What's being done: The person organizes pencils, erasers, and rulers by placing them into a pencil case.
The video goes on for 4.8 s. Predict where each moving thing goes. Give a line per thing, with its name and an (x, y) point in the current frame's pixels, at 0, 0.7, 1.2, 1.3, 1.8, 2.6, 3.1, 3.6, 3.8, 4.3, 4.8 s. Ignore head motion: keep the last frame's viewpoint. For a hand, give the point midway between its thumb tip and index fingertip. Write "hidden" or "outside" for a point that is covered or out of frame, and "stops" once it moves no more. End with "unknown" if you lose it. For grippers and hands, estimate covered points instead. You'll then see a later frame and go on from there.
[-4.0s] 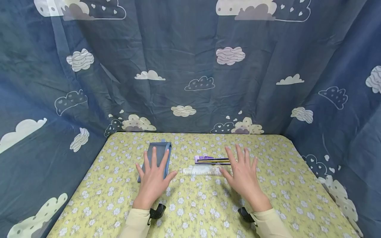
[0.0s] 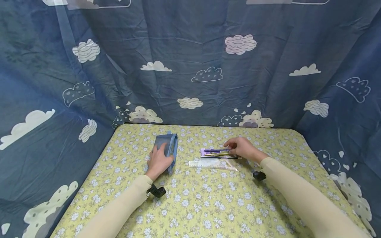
blue mesh pencil case: (166, 150) (169, 150) (172, 152) (172, 152) (174, 152) (176, 153) stops
dark blue pencil: (221, 149) (220, 142) (218, 144) (216, 145) (212, 147) (207, 149) (198, 151) (191, 152) (190, 151) (187, 150) (184, 151)
left hand: (175, 148) (177, 148) (179, 149) (179, 149) (181, 148) (180, 148) (183, 148) stops
right hand: (231, 149) (230, 144) (226, 143) (225, 143) (218, 145) (213, 148) (205, 149) (197, 149) (195, 148) (192, 146) (189, 146)

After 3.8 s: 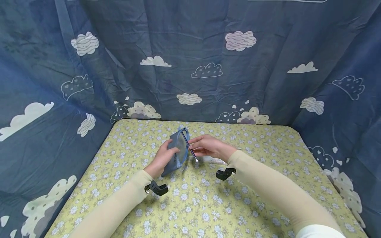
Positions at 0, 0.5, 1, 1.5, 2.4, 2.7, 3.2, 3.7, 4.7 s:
dark blue pencil: (190, 147) (186, 146) (183, 146) (181, 147) hidden hidden hidden hidden hidden
right hand: (194, 144) (191, 142) (188, 142) (185, 143) (190, 137) (196, 134) (209, 136) (224, 138) (230, 150)

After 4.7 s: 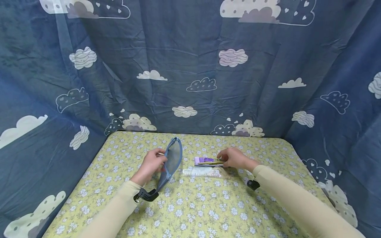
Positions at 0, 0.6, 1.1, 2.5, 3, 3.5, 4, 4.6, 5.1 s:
yellow pencil: (215, 163) (215, 163) (215, 164) (218, 158) (218, 158) (212, 157) (201, 157) (189, 159) (183, 159)
right hand: (225, 161) (225, 163) (225, 163) (225, 158) (223, 158) (217, 156) (206, 154) (194, 154) (188, 154)

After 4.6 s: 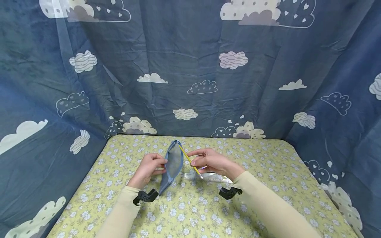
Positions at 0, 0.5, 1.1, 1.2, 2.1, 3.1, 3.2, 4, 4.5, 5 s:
yellow pencil: (190, 162) (184, 162) (181, 161) (181, 160) (179, 161) hidden hidden hidden hidden hidden
right hand: (195, 157) (189, 157) (186, 156) (186, 155) (183, 157) (182, 157) (183, 156) (195, 153) (205, 151) (218, 150)

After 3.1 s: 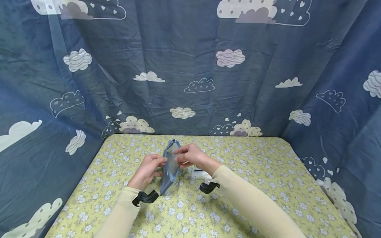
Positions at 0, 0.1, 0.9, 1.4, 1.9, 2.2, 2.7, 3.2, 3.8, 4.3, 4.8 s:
dark blue pencil: (199, 170) (199, 170) (199, 170) (199, 170) (199, 170) (199, 170) (199, 170) (199, 170) (199, 170) (212, 172) (212, 172)
right hand: (180, 156) (181, 155) (193, 152) (203, 149) (215, 148) (223, 149) (228, 155) (231, 157) (232, 163) stops

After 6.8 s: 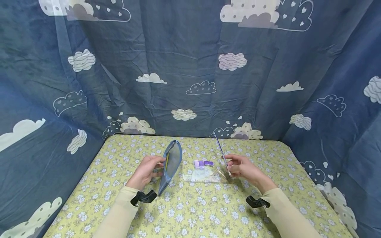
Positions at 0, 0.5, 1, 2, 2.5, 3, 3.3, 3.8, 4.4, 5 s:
dark blue pencil: (222, 153) (218, 153) (212, 154) (192, 161) (184, 162) (180, 161) (178, 161) (178, 160) (175, 160) hidden
right hand: (230, 161) (225, 161) (219, 163) (202, 168) (193, 165) (189, 164) (186, 163) (184, 161) (182, 162) (181, 162)

